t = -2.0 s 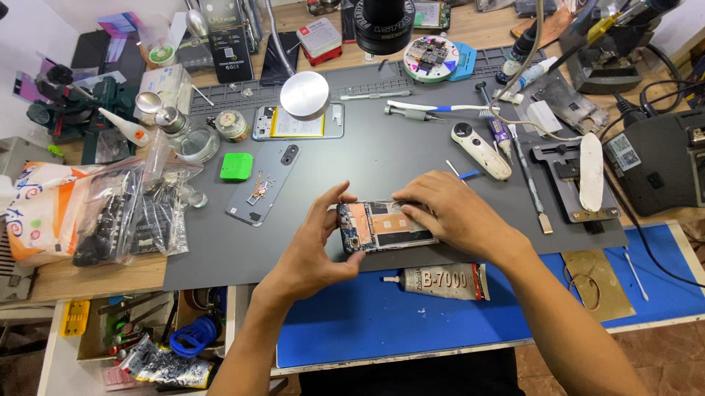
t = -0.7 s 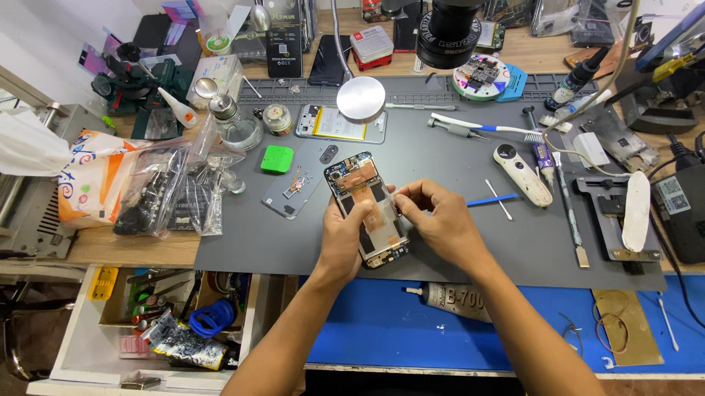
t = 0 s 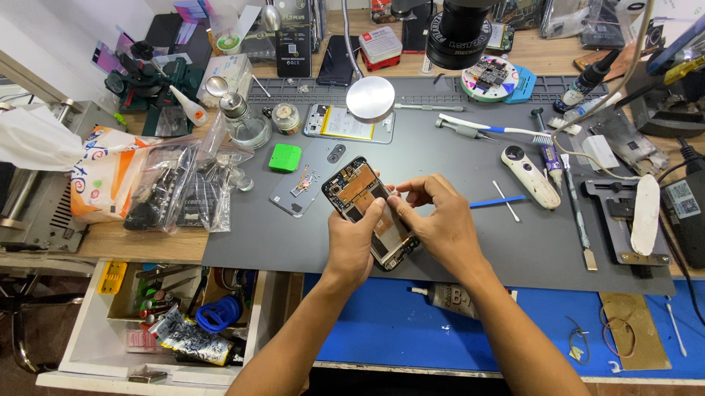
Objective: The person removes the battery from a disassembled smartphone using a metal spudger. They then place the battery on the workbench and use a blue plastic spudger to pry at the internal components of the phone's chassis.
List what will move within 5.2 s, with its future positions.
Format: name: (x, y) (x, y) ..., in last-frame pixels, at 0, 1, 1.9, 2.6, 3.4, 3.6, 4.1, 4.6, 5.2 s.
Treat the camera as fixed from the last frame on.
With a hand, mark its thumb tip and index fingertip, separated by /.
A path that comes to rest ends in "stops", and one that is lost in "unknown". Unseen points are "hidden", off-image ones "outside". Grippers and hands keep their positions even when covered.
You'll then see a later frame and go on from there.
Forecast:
disassembled smartphone chassis: (371, 213) (360, 206) (365, 205) (398, 169) (395, 172) (395, 170) (394, 168) stops
left hand: (382, 199)/(377, 179) (361, 210)/(371, 175) (352, 207)/(377, 172) (384, 181)/(377, 146) (379, 181)/(374, 146) (378, 180)/(374, 146) (377, 181)/(371, 146) (374, 179)/(372, 145) (371, 177)/(365, 144)
right hand: (391, 200)/(399, 191) (364, 251)/(385, 261) (430, 213)/(432, 194) (422, 195)/(427, 178) (440, 193)/(430, 182) (439, 188)/(424, 182) stops

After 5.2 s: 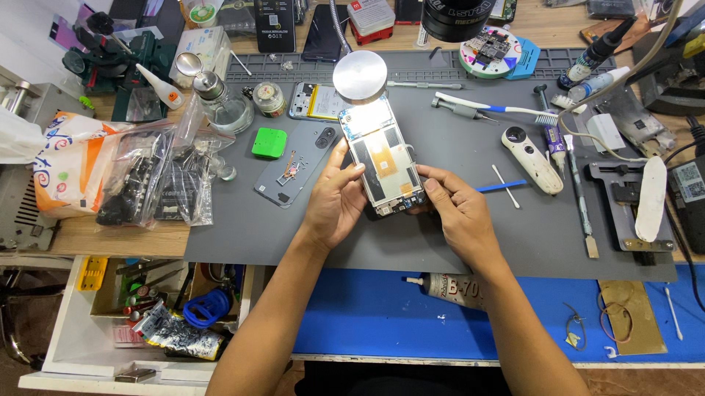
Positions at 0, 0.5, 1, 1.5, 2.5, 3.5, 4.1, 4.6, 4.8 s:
disassembled smartphone chassis: (381, 156) (376, 157) (349, 144) (312, 147) (316, 145) (339, 157) (349, 157) stops
left hand: (363, 165)/(355, 128) (357, 163)/(349, 129) (342, 158)/(313, 131) (328, 164)/(299, 143) (328, 160)/(306, 136) (359, 185)/(352, 162) (367, 184)/(355, 151) (366, 180)/(341, 139) (367, 180)/(343, 140)
right hand: (431, 180)/(416, 166) (432, 181)/(416, 168) (427, 183)/(414, 167) (377, 178)/(369, 151) (378, 180)/(373, 148) (397, 153)/(393, 152) (396, 170)/(394, 168) (394, 179)/(402, 181) (392, 180)/(402, 182)

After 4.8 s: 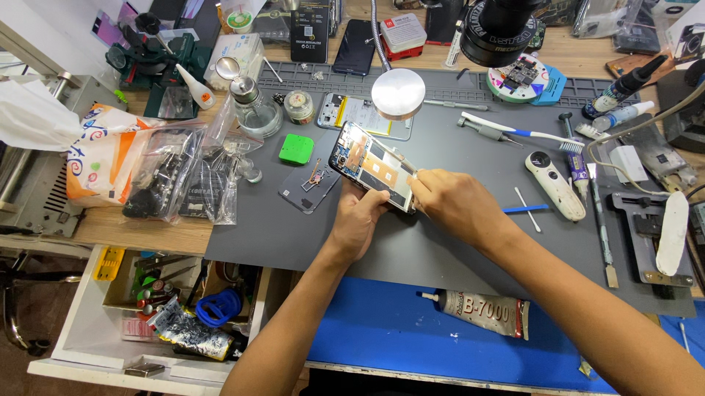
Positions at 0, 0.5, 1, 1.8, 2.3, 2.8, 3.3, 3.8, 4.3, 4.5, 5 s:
disassembled smartphone chassis: (376, 168) (374, 165) (378, 154) (363, 112) (339, 102) (330, 102) (327, 113) (328, 127) (331, 130) (330, 146) (338, 159)
blue plastic spudger: (523, 209) (523, 209) (523, 209) (523, 209) (523, 209) (523, 209) (523, 209) (523, 209) (495, 198) (540, 171) (540, 156)
left hand: (391, 193)/(370, 152) (382, 179)/(364, 147) (389, 174)/(381, 146) (392, 144)/(361, 95) (369, 129)/(329, 95) (370, 127)/(346, 99) (363, 128)/(347, 104) (369, 135)/(343, 113) (371, 144)/(354, 114) (371, 154)/(352, 130) (379, 166)/(360, 142)
right hand: (415, 195)/(424, 197) (426, 191)/(426, 189) (415, 182)/(421, 184) (402, 134)/(411, 125) (402, 140)/(392, 136) (398, 143)/(388, 135) (395, 150)/(392, 144) (387, 153)/(381, 150) (490, 218)/(492, 213) (513, 194)/(514, 183) (457, 182)/(469, 180)

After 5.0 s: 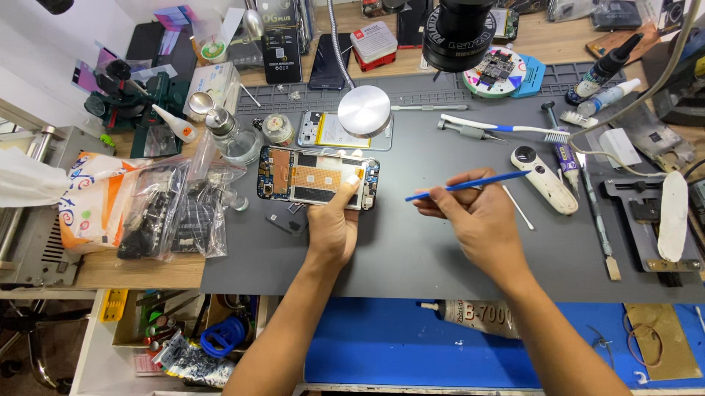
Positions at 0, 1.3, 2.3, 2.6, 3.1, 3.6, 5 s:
blue plastic spudger: (467, 185) (416, 185) (416, 189) (421, 187) (422, 190) (419, 191) (301, 179)
right hand: (434, 190)/(447, 186) (393, 179)/(404, 180) (391, 182)/(402, 183) (395, 180)/(407, 182) (395, 182)/(406, 184) (393, 190)/(400, 188) (318, 183)/(319, 168)

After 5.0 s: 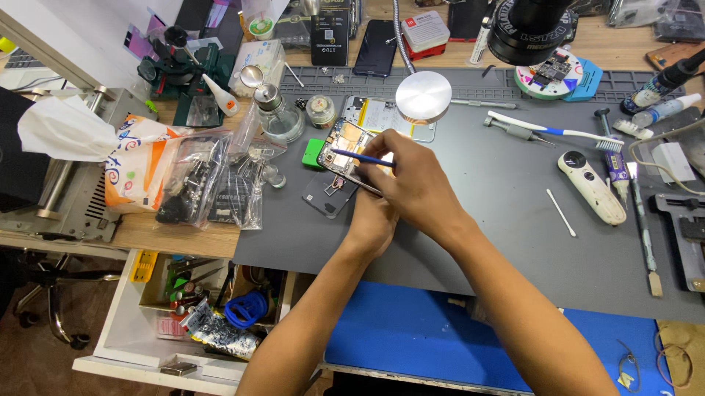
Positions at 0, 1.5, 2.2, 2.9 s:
blue plastic spudger: (370, 160) (463, 190) (433, 198) (405, 201)
left hand: (408, 170)/(392, 148) (414, 176)/(400, 150) (412, 176)/(393, 155) (412, 178)/(409, 166)
right hand: (365, 169)/(367, 153) (478, 195)/(475, 190) (436, 189)/(433, 184) (417, 184)/(435, 191)

